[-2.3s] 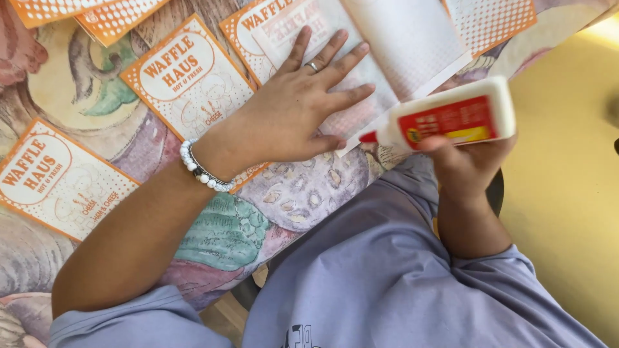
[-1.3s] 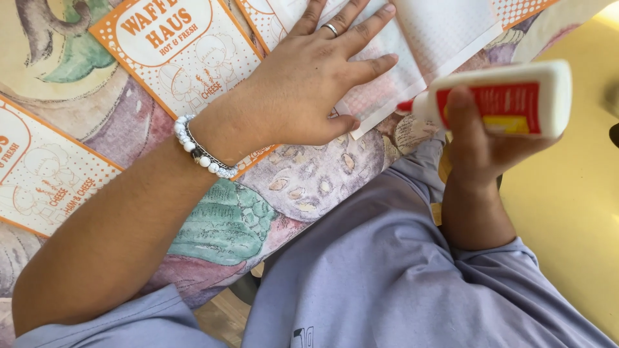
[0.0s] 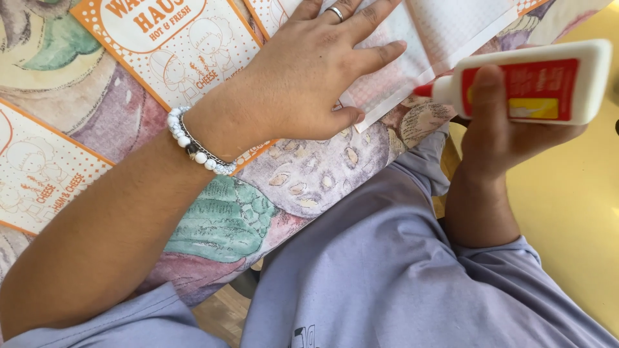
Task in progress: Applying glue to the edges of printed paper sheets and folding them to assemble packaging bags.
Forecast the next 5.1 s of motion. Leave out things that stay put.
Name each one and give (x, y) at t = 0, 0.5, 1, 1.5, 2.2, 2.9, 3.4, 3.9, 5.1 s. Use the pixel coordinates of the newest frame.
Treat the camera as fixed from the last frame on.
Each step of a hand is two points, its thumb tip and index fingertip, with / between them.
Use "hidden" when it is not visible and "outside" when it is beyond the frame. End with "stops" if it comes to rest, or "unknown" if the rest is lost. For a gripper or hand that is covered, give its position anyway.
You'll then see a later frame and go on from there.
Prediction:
white glue bottle with red nozzle: (522, 85) (530, 88) (547, 70) (537, 85) (583, 90) (461, 137) (446, 156) (436, 167) (546, 87)
orange and white Waffle Haus paper sheet: (418, 39) (420, 41) (420, 40) (418, 39) (342, 38) (340, 51) (345, 55) (344, 55) (343, 50)
left hand: (358, 119)/(401, 48) (358, 120)/(401, 48) (358, 119)/(402, 47) (357, 119)/(399, 48) (379, 111)/(387, 46) (359, 137)/(390, 63) stops
right hand: (493, 63)/(549, 52) (504, 64)/(545, 69) (524, 53)/(591, 57) (511, 63)/(557, 75) (581, 76)/(608, 80) (434, 125)/(468, 111) (416, 147)/(447, 128) (399, 160)/(443, 137) (523, 60)/(554, 62)

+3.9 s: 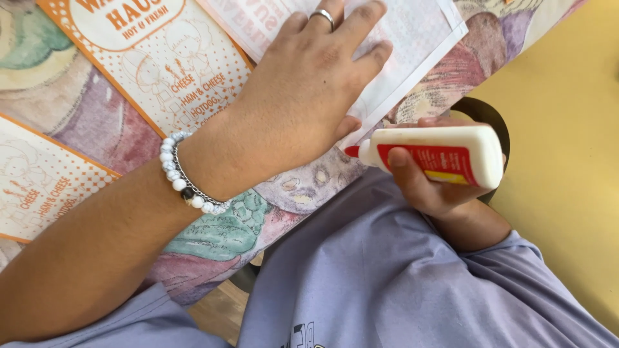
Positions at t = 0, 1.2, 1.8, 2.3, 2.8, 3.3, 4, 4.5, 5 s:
white glue bottle with red nozzle: (433, 157) (554, 66) (544, 71) (580, 47) hidden hidden hidden hidden hidden
orange and white Waffle Haus paper sheet: (334, 41) (332, 35) (335, 34) (336, 31) (335, 23) (334, 14) (394, 47) (438, 35) (430, 34)
right hand: (395, 151)/(440, 125) (524, 39)/(557, 40) (525, 40)/(547, 50) (558, 19)/(571, 41) outside outside unknown

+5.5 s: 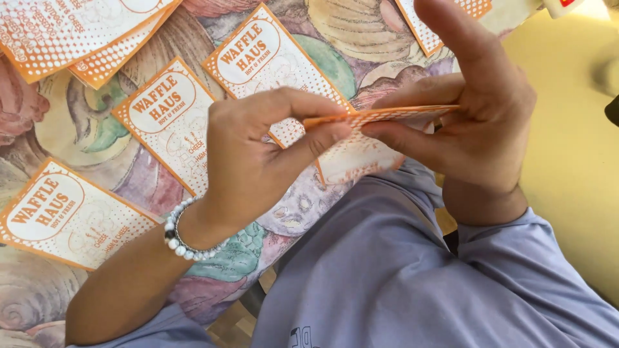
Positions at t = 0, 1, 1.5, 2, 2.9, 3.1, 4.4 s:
orange and white Waffle Haus paper sheet: (372, 137) (369, 130) (351, 110) (350, 110) (386, 88) (388, 90) (382, 118)
left hand: (347, 125)/(338, 113) (316, 123)/(322, 111) (312, 120)/(310, 113) (313, 114)/(286, 54) (295, 86)/(289, 86) (298, 86)/(290, 86) (340, 143)/(348, 104)
right hand: (364, 128)/(433, 3) (444, 93)/(506, 56) (389, 66)/(402, 60) (404, 98)/(416, 77) (477, 30)/outside (477, 28)/outside (417, 48)/(410, 41)

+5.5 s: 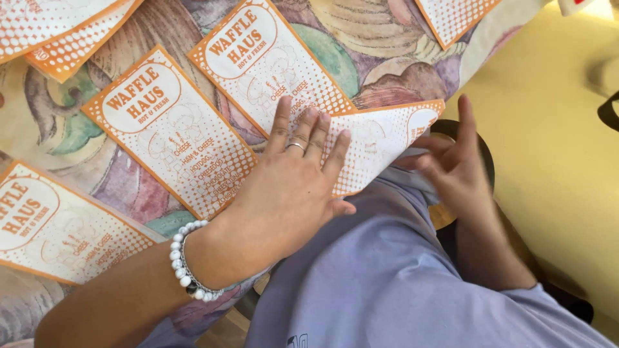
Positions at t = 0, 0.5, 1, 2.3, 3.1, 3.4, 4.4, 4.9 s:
orange and white Waffle Haus paper sheet: (368, 147) (381, 141) hidden (444, 22) stops
orange and white Waffle Haus paper sheet: (271, 77) (271, 77) (269, 74) (241, 115) (190, 128) (188, 126) (333, 55) (332, 61)
left hand: (356, 204)/(346, 128) (359, 195)/(350, 136) (302, 142)/(284, 73) (256, 41)/(240, 11) (263, 139)/(235, 32) (267, 140)/(215, 28) (305, 103)/(309, 50) (316, 122)/(323, 63)
right hand: (428, 147)/(471, 93) (410, 153)/(431, 114) unknown

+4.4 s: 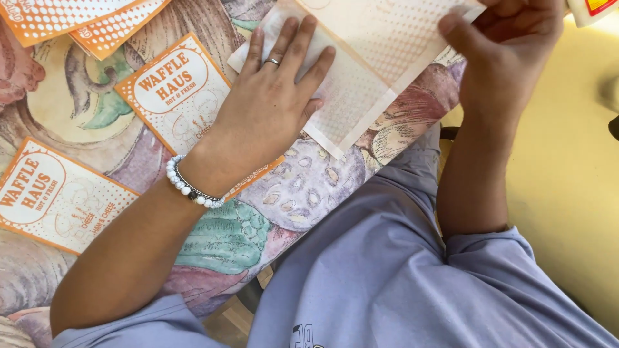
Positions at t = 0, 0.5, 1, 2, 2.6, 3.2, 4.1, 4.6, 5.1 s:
white glue bottle with red nozzle: (594, 10) (589, 15) (549, 39) (430, 110) (414, 135) (405, 140) (421, 132) (454, 110) (479, 93)
orange and white Waffle Haus paper sheet: (353, 53) (354, 58) (359, 57) (363, 67) (365, 69) (367, 71) stops
left hand: (322, 99)/(330, 49) (332, 117)/(343, 62) (330, 137)/(349, 70) (336, 141)/(352, 64) stops
right hand: (442, 15)/(499, 7) (553, 12)/(591, 12) (587, 54)/outside (412, 103)/(446, 85) (391, 133)/(425, 111) (385, 134)/(418, 119) (405, 127)/(439, 108) (437, 100)/(475, 87) (463, 80)/(509, 64)

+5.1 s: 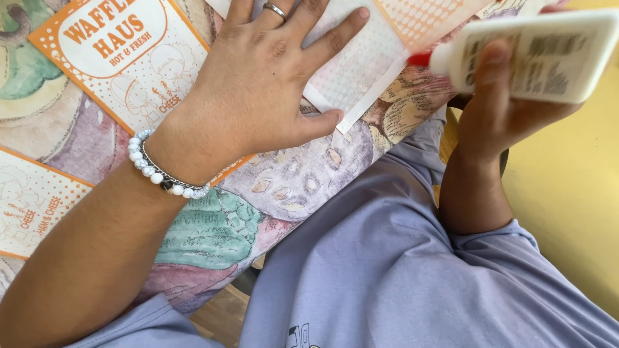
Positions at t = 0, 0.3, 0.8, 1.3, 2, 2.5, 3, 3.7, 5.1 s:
white glue bottle with red nozzle: (527, 58) (557, 57) (569, 55) (558, 58) (477, 90) (463, 95) (449, 106) (463, 105) (503, 75)
orange and white Waffle Haus paper sheet: (389, 24) (352, 39) (320, 25) (346, 28) (350, 18) (347, 23) (348, 25) (348, 30) (353, 32)
left hand: (339, 115)/(364, 11) (362, 98)/outside (305, 63)/outside (337, 82)/outside (340, 87)/(344, 10) (343, 100)/(344, 8) (343, 100)/(345, 8) (345, 102)/(348, 8) (343, 100)/(351, 7)
right hand: (499, 38)/(564, 18) (555, 39)/(600, 12) (583, 46)/outside (551, 46)/(603, 30) (446, 83)/(498, 53) (430, 86)/(485, 52) (422, 95)/(469, 70) (434, 91)/(495, 73) (477, 58)/(538, 38)

